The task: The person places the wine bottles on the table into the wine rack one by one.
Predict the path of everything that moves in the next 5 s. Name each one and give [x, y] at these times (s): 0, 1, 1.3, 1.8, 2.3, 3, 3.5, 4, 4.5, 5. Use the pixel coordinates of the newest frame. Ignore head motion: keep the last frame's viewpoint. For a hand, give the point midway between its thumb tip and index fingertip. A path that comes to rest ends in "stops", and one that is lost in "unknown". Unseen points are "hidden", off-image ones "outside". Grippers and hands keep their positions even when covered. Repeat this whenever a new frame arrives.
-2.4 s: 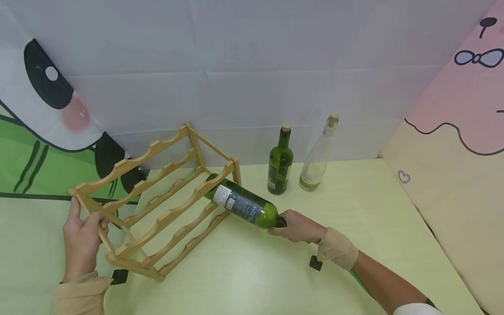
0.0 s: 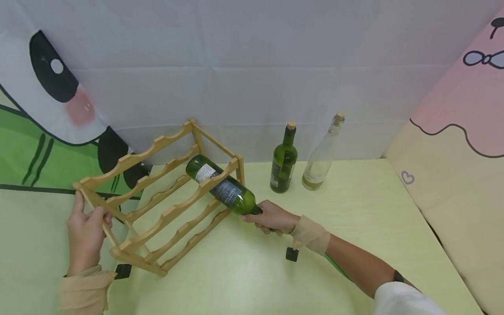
green wine bottle with dark label: [224, 188] [215, 180] [214, 179] [213, 177] [209, 174] [206, 172] [206, 171] [204, 170] stops
right hand: [241, 222] [231, 214] [229, 214] [229, 213] [224, 208] [219, 204] [220, 203] [221, 205] stops

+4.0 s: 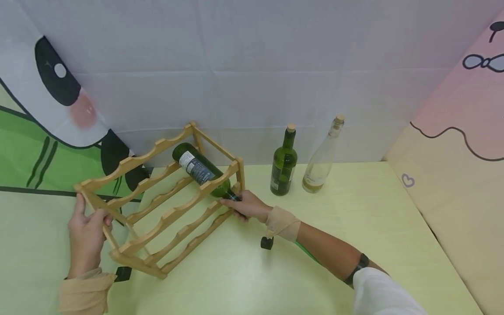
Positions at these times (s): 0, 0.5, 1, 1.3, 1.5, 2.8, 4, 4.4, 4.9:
right hand: [221, 208] [222, 212] [222, 210] [220, 209] [220, 209] [219, 205] [252, 196] [284, 163] [286, 141]

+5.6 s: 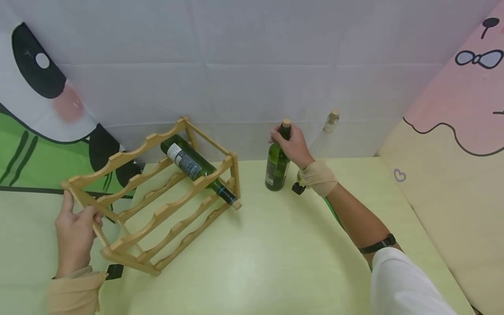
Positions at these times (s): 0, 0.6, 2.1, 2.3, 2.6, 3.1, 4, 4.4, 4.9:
green wine bottle with gray label: [278, 159] [279, 161] [284, 163] [284, 165] [284, 169] [287, 178] [288, 200] [284, 210] [281, 218]
left hand: [78, 195] [78, 195] [70, 203] [57, 207] [85, 211] [187, 212] [241, 233] [241, 235] [243, 238]
right hand: [265, 133] [269, 133] [284, 131] [288, 132] [293, 136] [302, 143] [311, 164] [308, 171] [307, 179]

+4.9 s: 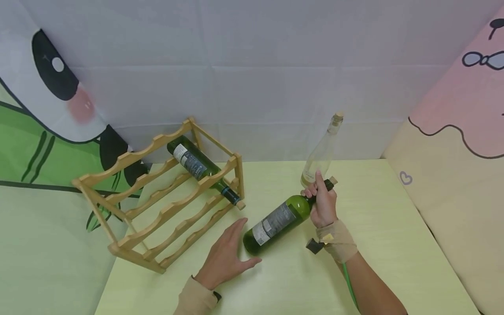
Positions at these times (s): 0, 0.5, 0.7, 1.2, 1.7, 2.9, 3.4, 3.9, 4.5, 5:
green wine bottle with gray label: [284, 219] [281, 224] [280, 225] [281, 227] [278, 232] [276, 233] [274, 233] [273, 233] stops
left hand: [246, 237] [248, 240] [248, 241] [249, 242] [251, 244] [249, 248] [246, 248] [246, 248] [242, 246] [240, 246]
right hand: [310, 180] [306, 185] [305, 186] [306, 189] [302, 195] [300, 198] [298, 200] [296, 200] [294, 200] [298, 199]

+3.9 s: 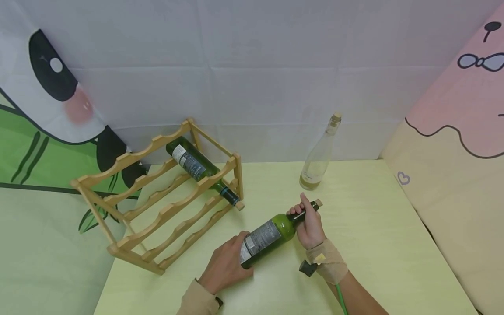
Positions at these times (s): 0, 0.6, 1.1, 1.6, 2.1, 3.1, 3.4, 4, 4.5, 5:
left hand: [245, 249] [241, 247] [240, 247] [236, 246] stops
right hand: [295, 200] [293, 200] [297, 199] [309, 193] [311, 191] [305, 196] [302, 197] [296, 205] [290, 216] [287, 221]

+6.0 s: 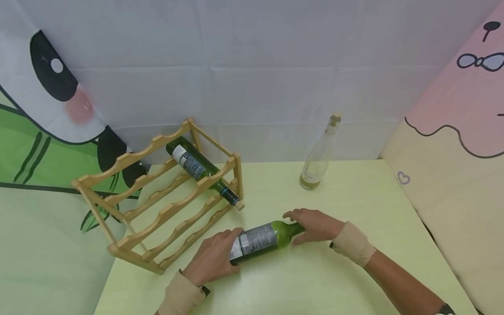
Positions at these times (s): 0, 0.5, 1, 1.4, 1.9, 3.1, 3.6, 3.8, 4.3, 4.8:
right hand: [281, 230] [279, 232] [283, 235] [284, 239] [285, 240] [286, 244] stops

